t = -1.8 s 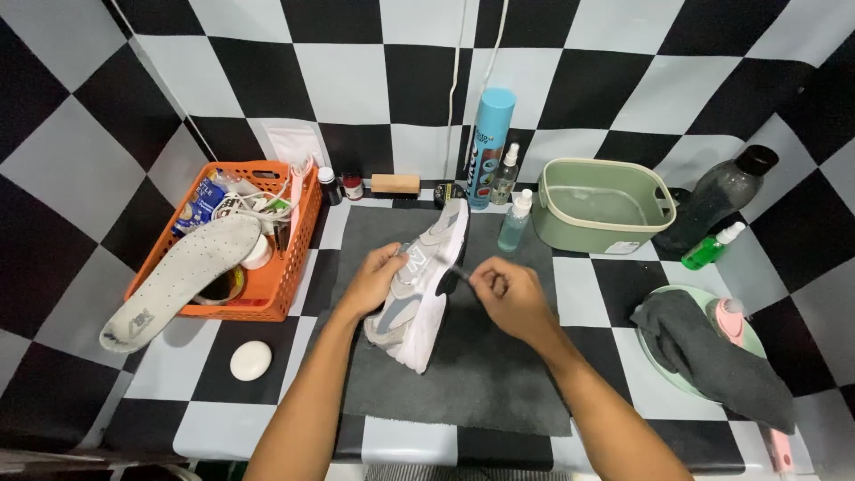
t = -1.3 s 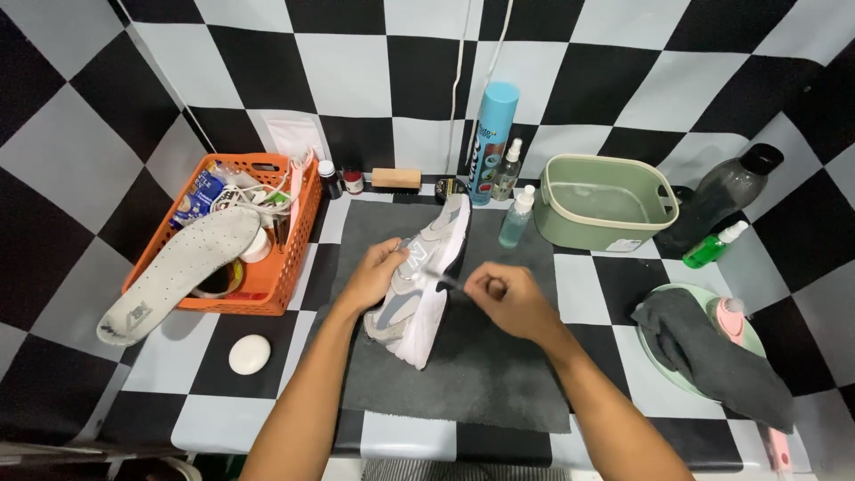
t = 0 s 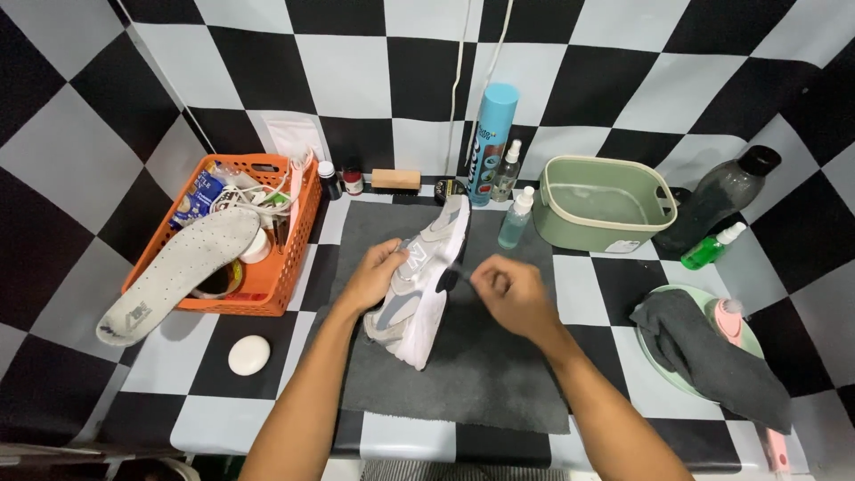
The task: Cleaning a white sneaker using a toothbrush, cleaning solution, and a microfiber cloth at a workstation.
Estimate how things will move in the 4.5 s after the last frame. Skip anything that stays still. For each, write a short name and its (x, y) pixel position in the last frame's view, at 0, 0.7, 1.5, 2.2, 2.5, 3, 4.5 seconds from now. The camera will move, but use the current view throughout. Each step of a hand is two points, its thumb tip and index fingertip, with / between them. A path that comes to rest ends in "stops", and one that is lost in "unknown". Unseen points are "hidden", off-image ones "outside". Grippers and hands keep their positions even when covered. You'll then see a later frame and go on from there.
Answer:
grey toothbrush: (466, 274) (456, 281) (454, 287) (471, 263) stops

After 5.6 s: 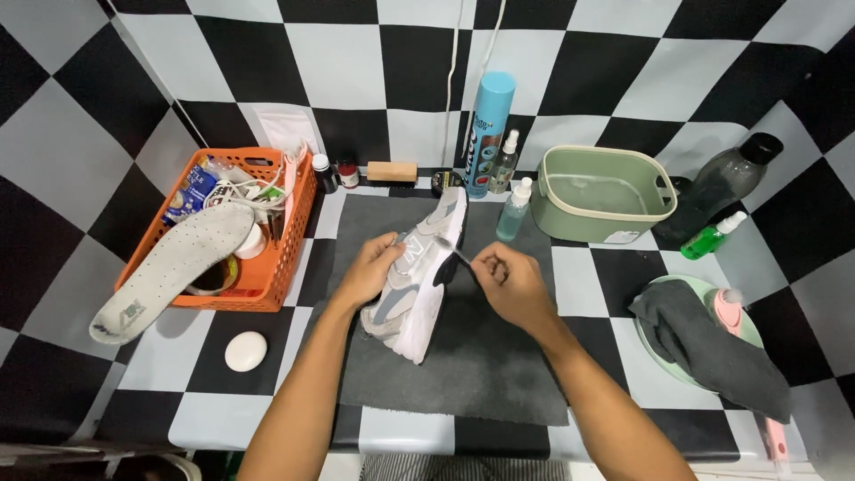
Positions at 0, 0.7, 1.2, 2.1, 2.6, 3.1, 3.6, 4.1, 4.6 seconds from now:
grey toothbrush: (465, 259) (451, 287) (461, 264) (451, 283) (531, 284) stops
dark grey microfiber cloth: (704, 345) (704, 345) (704, 345) (704, 345) (704, 345) (700, 326) (474, 248) (433, 250) (469, 252)
right hand: (480, 267)/(479, 269) (465, 289)/(462, 295) (477, 277)/(473, 277) (466, 288)/(462, 289) (554, 299)/(544, 283) (733, 344)/(736, 316) (489, 232)/(478, 201) (417, 271)/(429, 251) (479, 216)/(475, 215)

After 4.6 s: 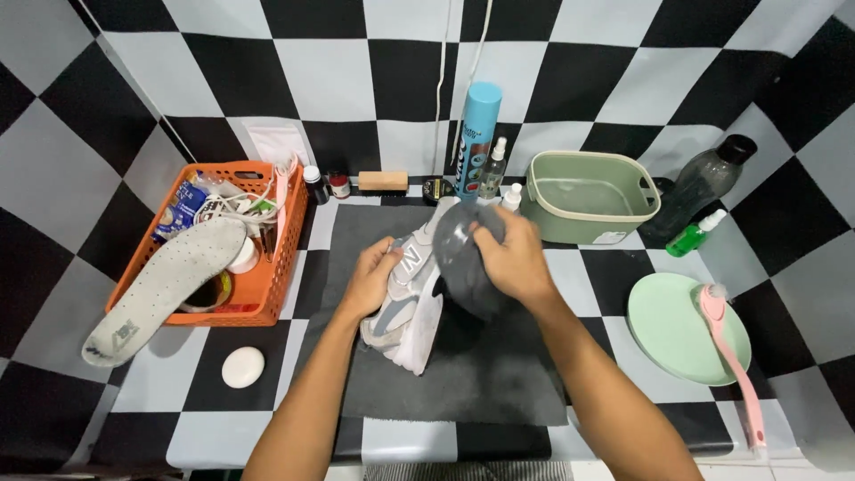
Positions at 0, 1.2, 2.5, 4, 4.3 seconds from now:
dark grey microfiber cloth: (465, 258) (417, 275) (666, 327) stops
left hand: (399, 251)/(402, 264) (383, 247)/(395, 242) (394, 250)/(404, 242) (400, 244)/(420, 248) (388, 268)/(417, 250)
right hand: (473, 222)/(468, 221) (420, 301)/(424, 292) (548, 307)/(542, 297) (555, 297)/(549, 286) (494, 240)/(523, 194)

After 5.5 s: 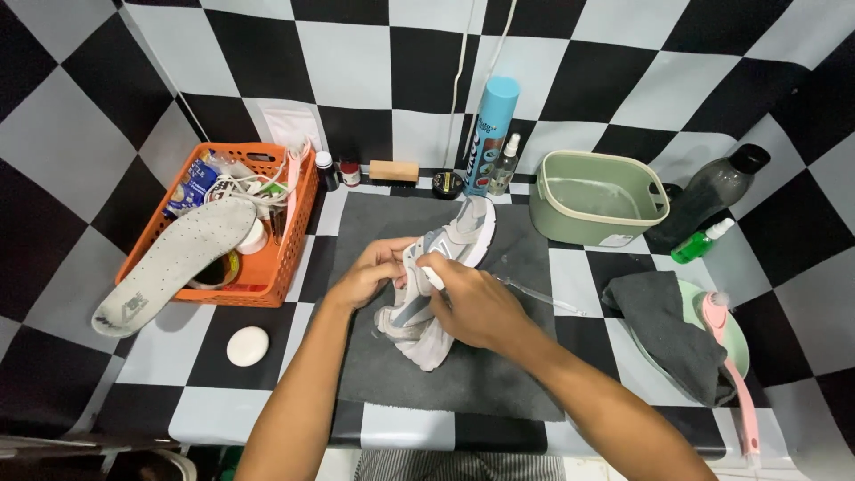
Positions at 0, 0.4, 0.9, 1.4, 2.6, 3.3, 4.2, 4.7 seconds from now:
grey toothbrush: (537, 295) (537, 295) (537, 295) hidden (531, 271) (449, 237) (442, 239) (441, 234)
small pale blue spray bottle: (441, 287) (447, 294) (518, 225) (522, 216) stops
left hand: (404, 273)/(428, 241) (404, 272)/(428, 240) (404, 273)/(429, 241) (402, 271)/(427, 240) (402, 274)/(428, 242) (418, 265)/(433, 249) (416, 257)/(421, 266) (414, 255)/(418, 263)
right hand: (439, 295)/(419, 270) (444, 305)/(425, 284) (509, 221)/(523, 191) (507, 267)/(503, 242) (554, 290)/(544, 279) (466, 251)/(461, 250) (456, 255)/(451, 252) (453, 243)/(449, 239)

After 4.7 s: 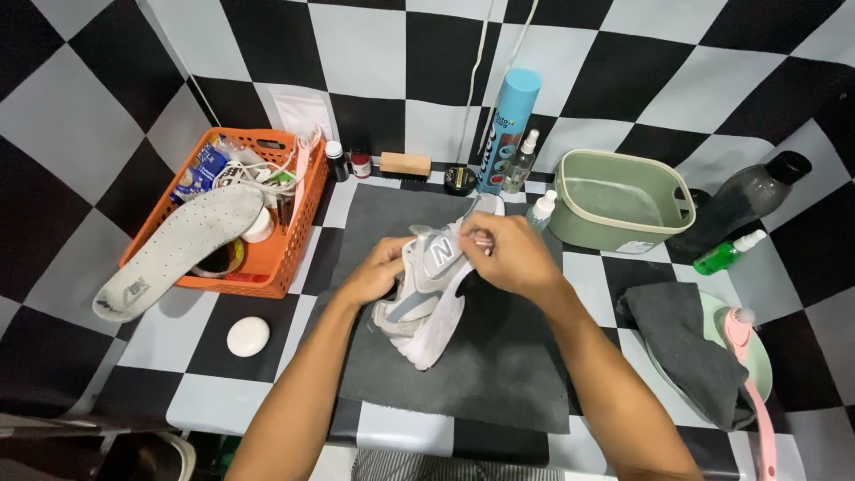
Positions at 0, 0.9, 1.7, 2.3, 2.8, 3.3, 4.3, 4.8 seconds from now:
grey toothbrush: (452, 234) (451, 244) (455, 242) (455, 241) (457, 240) (452, 246) stops
left hand: (423, 253)/(426, 262) (426, 257)/(429, 268) (427, 253)/(430, 263) (423, 254)/(432, 259) (423, 254)/(430, 260) (429, 252)/(435, 260) (427, 251)/(442, 253) (420, 256)/(433, 261)
right hand: (464, 244)/(460, 240) (464, 265)/(459, 263) (469, 262)/(463, 257) (465, 257)/(463, 256) (471, 249)/(468, 247) (467, 265)/(460, 264) (462, 269)/(459, 267) (458, 263)/(455, 262)

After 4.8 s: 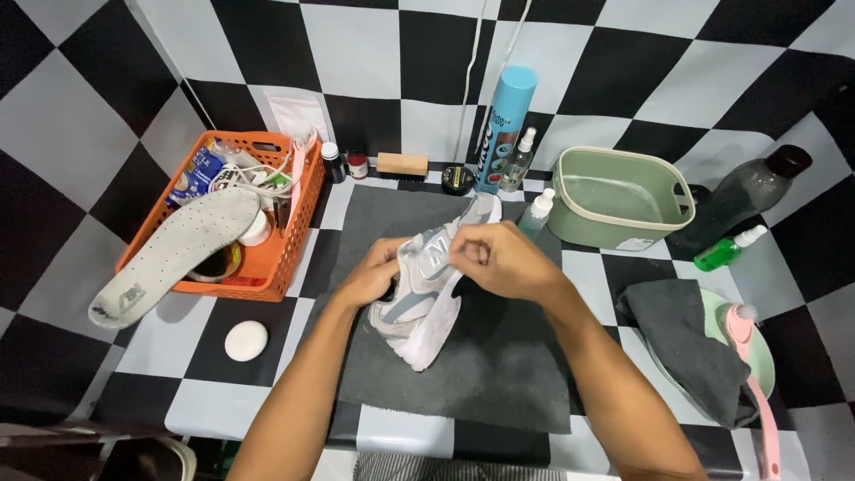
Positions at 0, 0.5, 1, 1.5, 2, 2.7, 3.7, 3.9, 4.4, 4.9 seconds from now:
right hand: (454, 263)/(451, 262) (459, 258)/(456, 256) (465, 252)/(458, 253) (463, 246)/(459, 245) (457, 258)/(457, 255) (458, 271)/(456, 267) (463, 249)/(460, 250) (465, 249)/(463, 246) (460, 257)/(457, 256) (461, 261)/(458, 261)

